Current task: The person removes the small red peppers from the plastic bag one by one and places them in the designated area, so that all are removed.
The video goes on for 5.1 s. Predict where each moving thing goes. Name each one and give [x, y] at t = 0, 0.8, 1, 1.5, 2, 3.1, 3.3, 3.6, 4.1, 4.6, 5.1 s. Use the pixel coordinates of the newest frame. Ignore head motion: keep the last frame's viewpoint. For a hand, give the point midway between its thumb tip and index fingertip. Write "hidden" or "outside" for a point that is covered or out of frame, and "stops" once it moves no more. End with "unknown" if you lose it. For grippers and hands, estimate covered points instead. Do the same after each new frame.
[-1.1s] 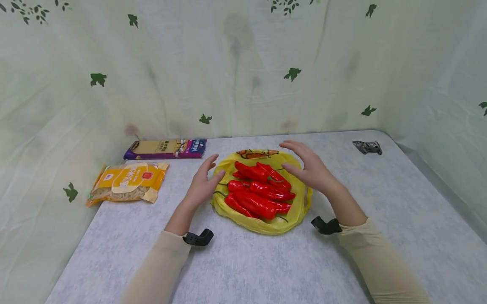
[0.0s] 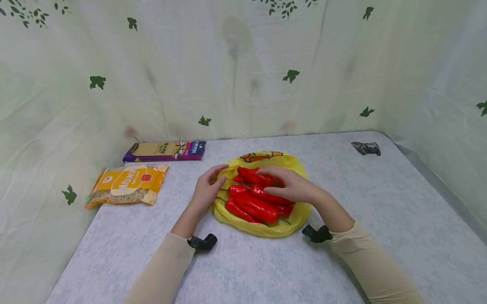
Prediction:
short plump red pepper: [255, 177] [257, 183] [258, 184] [261, 186] [262, 187] [286, 150] [298, 144] [309, 143] [316, 150] [320, 158] [322, 161]
right hand: [253, 183] [255, 195] [255, 194] [257, 192] [261, 194] [281, 156] [291, 148] [303, 143] [311, 148] [315, 155] [319, 159]

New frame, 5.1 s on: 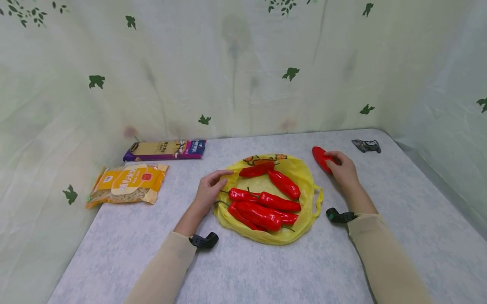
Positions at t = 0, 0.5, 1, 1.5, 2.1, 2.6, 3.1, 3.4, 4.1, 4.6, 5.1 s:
right hand: [319, 157] [319, 156] [322, 156] [329, 149] [320, 138] [295, 142] [277, 154] [268, 162] [257, 176] [255, 180] [253, 183]

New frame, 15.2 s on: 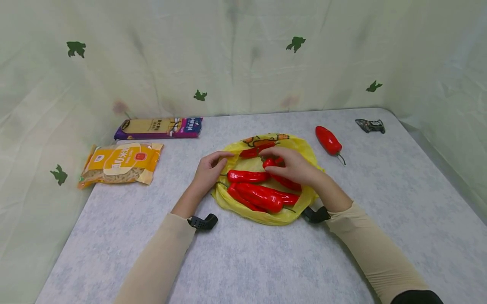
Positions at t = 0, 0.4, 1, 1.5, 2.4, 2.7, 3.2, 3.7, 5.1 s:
slim red pepper with curved stem: [282, 176] [283, 164] [308, 145] [334, 136] [353, 143] [354, 145] [356, 152] stops
right hand: [255, 162] [261, 147] [291, 119] [316, 112] [344, 117] [343, 124] [340, 133] [338, 136] [331, 115]

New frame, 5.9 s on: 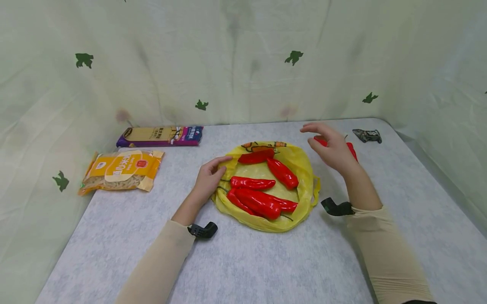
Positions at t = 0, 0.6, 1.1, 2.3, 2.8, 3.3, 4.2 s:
large long red pepper: [259, 203] [259, 203] [259, 203] [258, 203] [257, 202] [255, 196] [260, 174]
right hand: [297, 135] [280, 147] [263, 165] [248, 199] [244, 199] [242, 196] [250, 175]

